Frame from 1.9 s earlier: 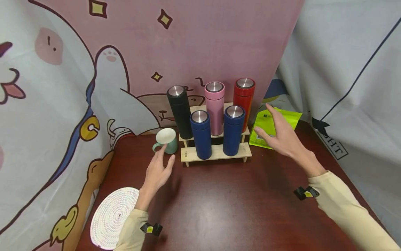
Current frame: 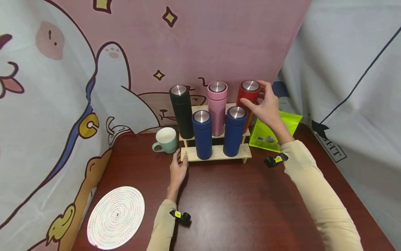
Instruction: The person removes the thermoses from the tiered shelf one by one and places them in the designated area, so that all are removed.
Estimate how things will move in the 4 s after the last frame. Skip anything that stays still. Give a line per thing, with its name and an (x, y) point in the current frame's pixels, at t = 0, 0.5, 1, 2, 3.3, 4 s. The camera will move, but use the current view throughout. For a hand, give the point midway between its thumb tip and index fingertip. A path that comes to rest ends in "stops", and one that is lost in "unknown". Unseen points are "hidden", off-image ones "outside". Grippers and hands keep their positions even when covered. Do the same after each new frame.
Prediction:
red thermos: (247, 105) (253, 107) (263, 112) (288, 126) (324, 138) (326, 142)
right hand: (254, 91) (263, 94) (277, 98) (307, 110) (344, 122) (347, 127)

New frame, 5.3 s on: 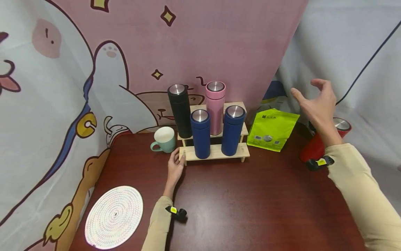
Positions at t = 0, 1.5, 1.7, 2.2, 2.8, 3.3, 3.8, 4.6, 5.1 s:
pink thermos: (216, 108) (216, 108) (216, 108) (216, 108) (224, 105) (239, 99) (253, 105) (276, 114) (288, 125)
right hand: (310, 84) (229, 81) (223, 84) (220, 92) (232, 86) (245, 84) (261, 85) (289, 94) (302, 106)

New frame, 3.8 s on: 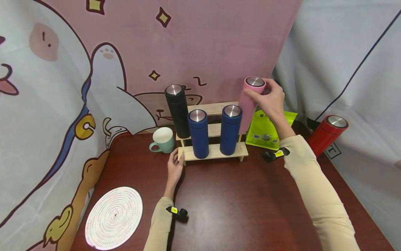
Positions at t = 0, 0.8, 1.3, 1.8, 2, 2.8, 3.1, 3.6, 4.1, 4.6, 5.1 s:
pink thermos: (249, 105) (272, 113) (285, 123) (288, 134) (290, 136) (292, 138) (292, 138) (288, 138) stops
right hand: (257, 84) (285, 93) (299, 105) (303, 118) (304, 121) (308, 123) (309, 118) (300, 93) (278, 85) (253, 81) (225, 83)

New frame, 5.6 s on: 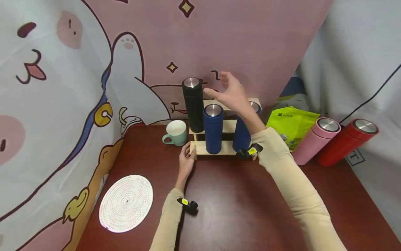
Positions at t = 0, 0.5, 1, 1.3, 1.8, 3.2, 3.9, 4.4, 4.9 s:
black thermos: (194, 105) (194, 105) (194, 105) (195, 106) (204, 98) (247, 91) (271, 94) (287, 103) (289, 118)
right hand: (217, 81) (201, 84) (196, 88) (197, 88) (209, 81) (258, 74) (284, 73) (304, 82) (305, 99)

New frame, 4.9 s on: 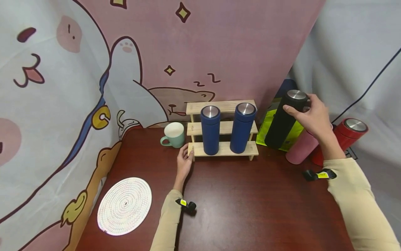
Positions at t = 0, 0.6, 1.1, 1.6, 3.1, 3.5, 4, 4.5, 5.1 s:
black thermos: (284, 119) (279, 132) (277, 136) (279, 138) (282, 129) stops
blue thermos: (242, 128) (242, 128) (242, 128) (242, 128) (242, 128) (242, 128) (243, 129) (245, 134) (260, 142)
right hand: (299, 101) (293, 116) (291, 123) (293, 126) (254, 111) (250, 113) (250, 117) (254, 124) (271, 131)

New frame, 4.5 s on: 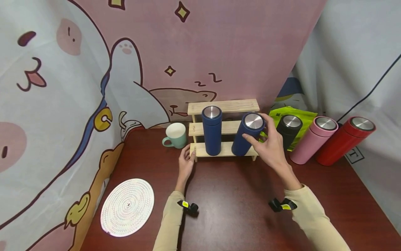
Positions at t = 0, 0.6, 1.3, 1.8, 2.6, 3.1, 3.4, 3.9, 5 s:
blue thermos: (247, 135) (262, 143) (284, 151) (306, 154) (347, 160) (356, 161) (357, 163) (359, 162) (351, 166)
right hand: (256, 125) (274, 131) (298, 138) (323, 141) (373, 145) (385, 147) (383, 150) (387, 150) (374, 121)

